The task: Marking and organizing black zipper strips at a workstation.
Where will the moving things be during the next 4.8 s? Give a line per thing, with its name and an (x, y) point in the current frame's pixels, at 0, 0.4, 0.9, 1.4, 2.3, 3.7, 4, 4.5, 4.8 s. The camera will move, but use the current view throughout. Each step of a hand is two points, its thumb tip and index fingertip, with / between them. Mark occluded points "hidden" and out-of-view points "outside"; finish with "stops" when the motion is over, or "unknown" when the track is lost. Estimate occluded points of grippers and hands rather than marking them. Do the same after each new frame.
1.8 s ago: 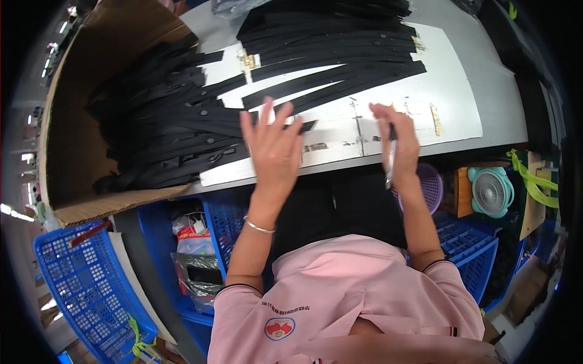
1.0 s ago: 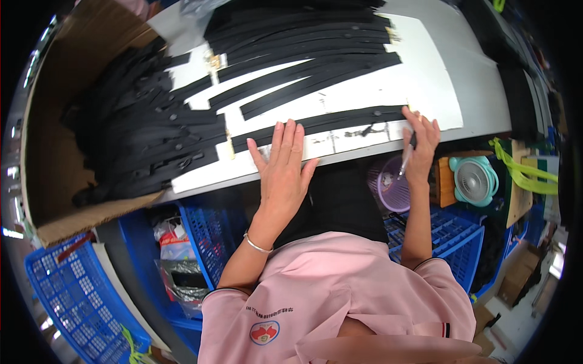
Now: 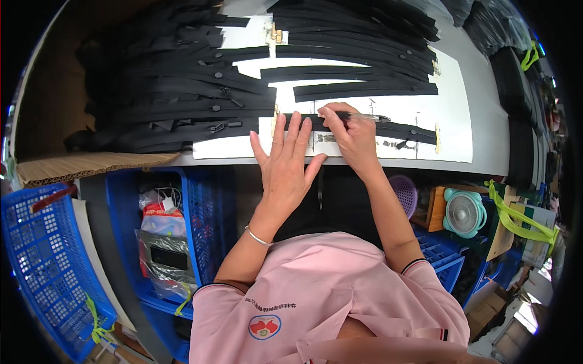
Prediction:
clear pen with black grip: (357, 116) (348, 117) (349, 117) (398, 122) (402, 120) (435, 129) (431, 128) (433, 130) (427, 128)
left hand: (322, 157)/(307, 121) (322, 157)/(308, 121) (322, 157)/(307, 122) (319, 157)/(305, 122) (358, 172)/(358, 135) (407, 139)/(408, 128) (404, 137)/(405, 129) stops
right hand: (326, 114)/(322, 112) (320, 116)/(319, 111) (319, 123)/(322, 130) (366, 116)/(359, 122) (377, 117)/(373, 121) (419, 122)/(411, 125) (415, 122)/(409, 124) (416, 127)/(411, 132) (412, 128)/(408, 131)

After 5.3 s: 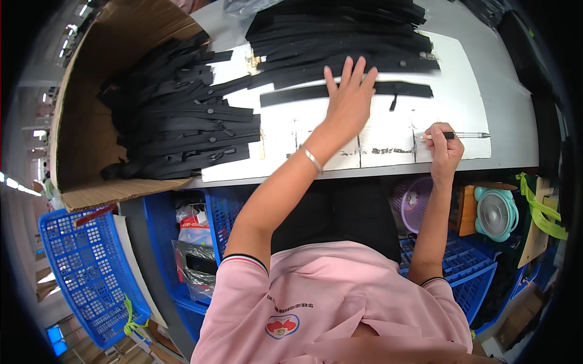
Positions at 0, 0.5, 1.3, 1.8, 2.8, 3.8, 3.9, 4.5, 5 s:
clear pen with black grip: (458, 136) (456, 133) (395, 182) (435, 178) (346, 127) (335, 129) (335, 129) (399, 124) (391, 128)
black zipper strip: hidden (193, 120) (312, 124) (350, 131) (352, 135) stops
left hand: (371, 93)/(372, 70) (241, 124)/(250, 102) (382, 158)/(379, 125) (339, 165)/(320, 130) (322, 170)/(292, 137) (322, 170)/(292, 138) (323, 170)/(292, 139) (321, 172)/(288, 139) (361, 178)/(348, 142)
right hand: (434, 128)/(426, 132) (432, 125)/(425, 128) (395, 156)/(401, 135) (433, 152)/(440, 138) (316, 127)/(313, 126) (306, 139)/(313, 144) (307, 139)/(314, 143) (373, 121)/(371, 129) (367, 123)/(370, 130)

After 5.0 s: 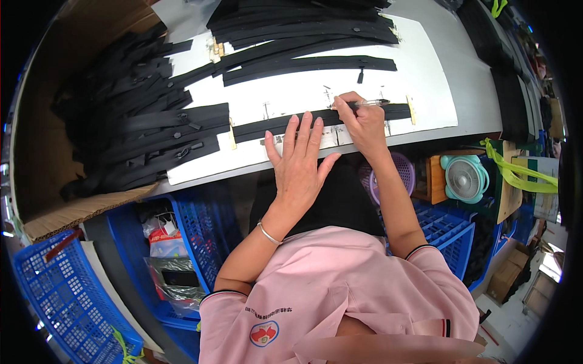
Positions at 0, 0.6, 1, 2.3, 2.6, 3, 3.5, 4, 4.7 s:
clear pen with black grip: (362, 105) (364, 103) (417, 98) (400, 103) (425, 111) (427, 108) (424, 105) (382, 148) (410, 151)
black zipper strip: (321, 117) (324, 119) (318, 117) (318, 118) (321, 121) (316, 80) stops
black zipper strip: hidden hidden hidden hidden hidden hidden (140, 156) (262, 129) (322, 118)
left hand: (336, 157)/(320, 122) (334, 156)/(320, 121) (327, 155)/(312, 122) (372, 118)/(372, 109) (358, 137)/(355, 110) (331, 105)/(329, 80) (202, 124)/(198, 118) (330, 123)/(330, 110) (278, 152)/(258, 124)
right hand: (337, 102)/(340, 109) (340, 111)/(342, 118) (395, 95)/(390, 102) (381, 105)/(381, 111) (401, 106)/(395, 113) (401, 100)/(394, 105) (399, 98)/(393, 105) (363, 117)/(366, 102) (403, 127)/(406, 113)

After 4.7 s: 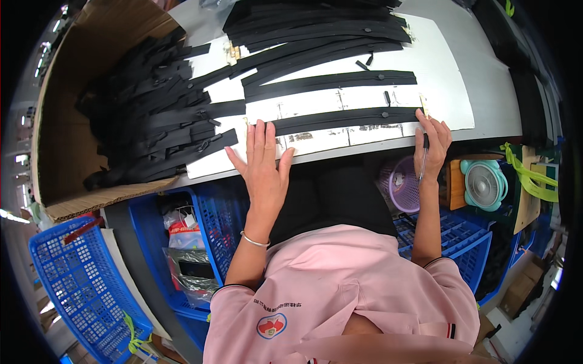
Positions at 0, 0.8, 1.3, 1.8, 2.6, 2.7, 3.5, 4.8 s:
clear pen with black grip: (424, 153) (320, 111) (320, 112) (319, 112) (376, 103) (373, 104) (419, 107) (416, 103)
left hand: (293, 151)/(272, 124) (297, 149)/(276, 125) (298, 149)/(276, 126) (296, 149)/(275, 126) (340, 156)/(328, 123) (345, 157)/(334, 126) (337, 156)/(330, 126) (386, 122)/(385, 113)
right hand: (418, 128)/(420, 113) (290, 118)/(293, 118) (289, 121)/(293, 121) (294, 127)/(298, 130) (350, 103)/(351, 108) (349, 105)/(350, 108) (387, 107)/(382, 110) (397, 107)/(396, 111)

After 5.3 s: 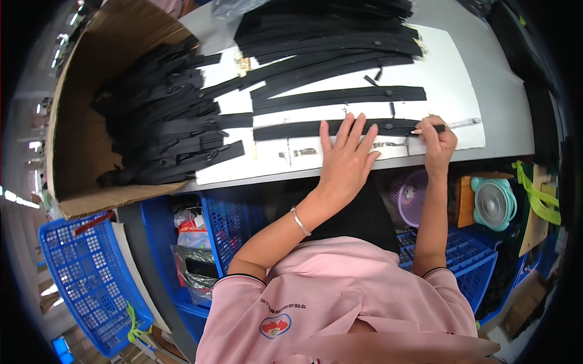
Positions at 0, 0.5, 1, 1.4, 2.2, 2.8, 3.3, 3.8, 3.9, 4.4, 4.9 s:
clear pen with black grip: (448, 126) (449, 122) (440, 123) (384, 178) (416, 156) (326, 125) (325, 127) (389, 118) (387, 119) (379, 120) (376, 123)
black zipper strip: (341, 127) (338, 89) stops
black zipper strip: hidden hidden (258, 130) (293, 137) (341, 134) stops
left hand: (376, 153)/(375, 128) (274, 123)/(279, 97) (321, 134)/(319, 128) (362, 162)/(358, 129) (306, 169)/(277, 139) unknown
right hand: (423, 122)/(419, 128) (425, 117)/(420, 120) (424, 114)/(420, 106) (379, 153)/(383, 134) (390, 133)/(387, 120) (299, 131)/(299, 128) (300, 137)/(303, 142) (359, 116)/(354, 123) (361, 115)/(357, 121) (355, 118)/(356, 123) (355, 126)/(357, 134)

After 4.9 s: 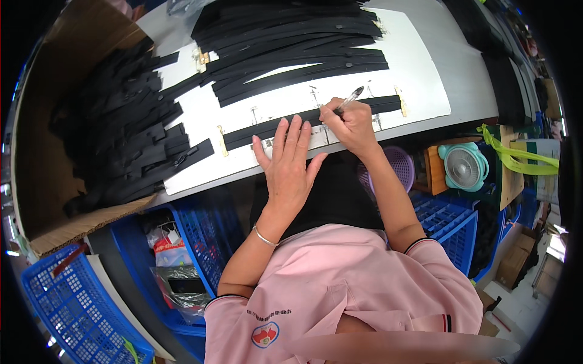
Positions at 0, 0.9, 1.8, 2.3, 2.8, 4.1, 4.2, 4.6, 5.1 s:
clear pen with black grip: (344, 104) (396, 93) (400, 98) (412, 99) (405, 96) (394, 142) (395, 142) (399, 132) (300, 96)
black zipper strip: (312, 117) (311, 119) (309, 122) (299, 78) (300, 72) stops
black zipper strip: hidden hidden hidden hidden (129, 175) (311, 114) stops
left hand: (322, 156)/(307, 126) (364, 115)/(363, 105) (353, 125)/(354, 106) (330, 95)/(322, 66) (190, 158)/(187, 148) (293, 143)/(283, 120) (283, 148)/(266, 125) (274, 150)/(254, 126) (280, 150)/(256, 126)
right hand: (324, 108)/(326, 116) (375, 90)/(369, 96) (379, 101)/(375, 108) (389, 95)/(381, 104) (381, 94)/(375, 99) (382, 123)/(392, 102) (384, 122)/(393, 102) (389, 114)/(394, 98) (269, 109)/(266, 106)

